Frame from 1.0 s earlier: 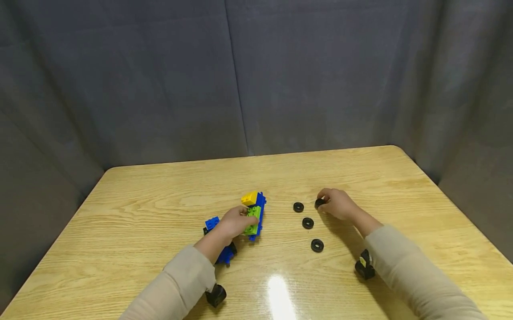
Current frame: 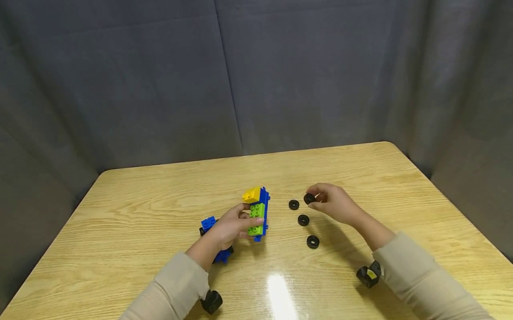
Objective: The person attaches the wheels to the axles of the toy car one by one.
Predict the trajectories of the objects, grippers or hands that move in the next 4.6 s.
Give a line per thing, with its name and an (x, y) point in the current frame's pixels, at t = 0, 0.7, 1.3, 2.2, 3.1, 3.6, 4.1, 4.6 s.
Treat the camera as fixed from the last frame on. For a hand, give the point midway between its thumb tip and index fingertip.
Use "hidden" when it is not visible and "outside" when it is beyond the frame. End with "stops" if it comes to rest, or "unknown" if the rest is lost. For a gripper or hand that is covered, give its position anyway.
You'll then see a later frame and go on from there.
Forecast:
green, yellow and blue toy car: (258, 213) (263, 217) (266, 215) (271, 217) (274, 218) (274, 219) stops
black toy wheel: (309, 198) (299, 203) (294, 204) (292, 205) stops
left hand: (259, 209) (262, 213) (264, 208) (268, 208) stops
right hand: (306, 197) (297, 202) (293, 204) (290, 203) (288, 202) stops

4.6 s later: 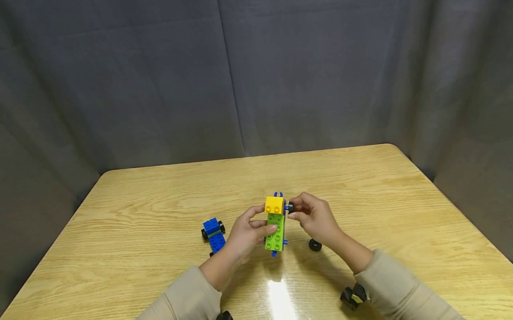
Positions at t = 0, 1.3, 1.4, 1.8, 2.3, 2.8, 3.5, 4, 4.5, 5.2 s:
black toy wheel: (291, 208) (289, 205) (288, 205) (289, 206) (289, 207) (288, 211) (280, 206) stops
right hand: (288, 206) (287, 204) (286, 204) (288, 205) (287, 206) (289, 209) (304, 221) (309, 231) (314, 237) (311, 242)

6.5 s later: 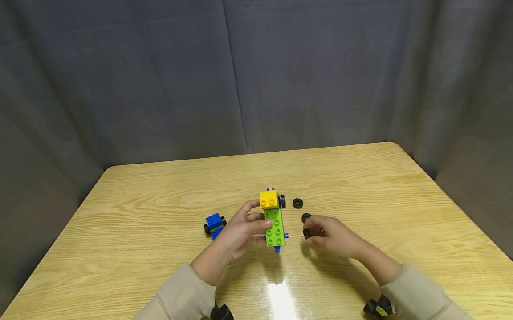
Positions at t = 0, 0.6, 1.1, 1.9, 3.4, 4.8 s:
black toy wheel: (307, 233) (302, 232) (297, 234) (291, 235) stops
right hand: (304, 231) (298, 229) (293, 229) (288, 231) stops

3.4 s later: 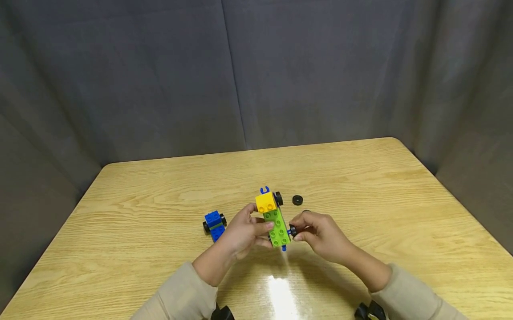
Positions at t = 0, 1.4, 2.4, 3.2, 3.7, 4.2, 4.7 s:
green, yellow and blue toy car: (274, 220) (275, 219) (276, 219) (278, 225) (280, 230) (284, 234) (286, 236)
black toy wheel: (278, 198) (278, 196) (279, 196) (279, 202) (279, 207) (275, 212) (273, 217)
black toy wheel: (293, 231) (291, 231) (293, 231) (295, 235) (299, 236) (302, 232) (303, 228)
right hand: (291, 229) (288, 229) (290, 227) (293, 231) (296, 232) (300, 227) (303, 221)

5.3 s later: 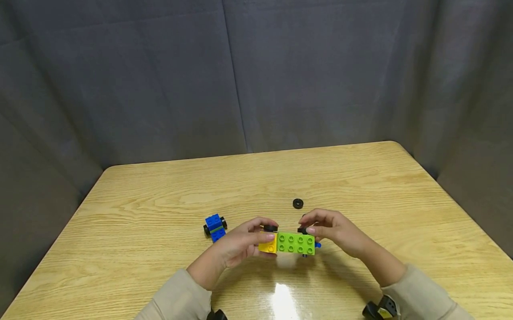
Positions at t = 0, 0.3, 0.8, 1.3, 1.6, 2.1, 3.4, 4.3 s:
green, yellow and blue toy car: (288, 244) (288, 246) (286, 243) (277, 230) (273, 227) (272, 227) (265, 216) (268, 217)
black toy wheel: (303, 230) (302, 232) (294, 224) (280, 209) (273, 207) (272, 209) (260, 204) (263, 203)
black toy wheel: (307, 218) (307, 218) (307, 218) (307, 218) (307, 218) (307, 218) (306, 218) (295, 206)
left hand: (277, 226) (277, 231) (279, 235) (269, 224) (266, 221) (264, 215) (258, 205) (260, 205)
right hand: (302, 222) (300, 221) (298, 215) (309, 210) (310, 209) (308, 213) (300, 215) (292, 202)

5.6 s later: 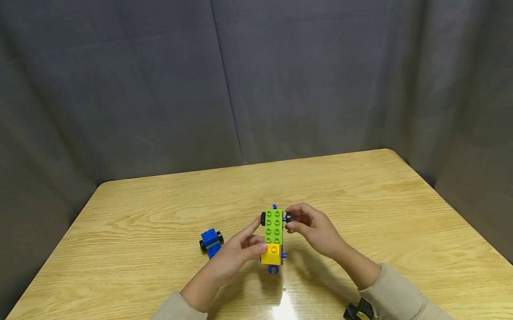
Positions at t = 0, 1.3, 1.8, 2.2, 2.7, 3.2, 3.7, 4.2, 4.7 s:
black toy wheel: hidden hidden (262, 266) (262, 264) (263, 261) (264, 258) (265, 255) stops

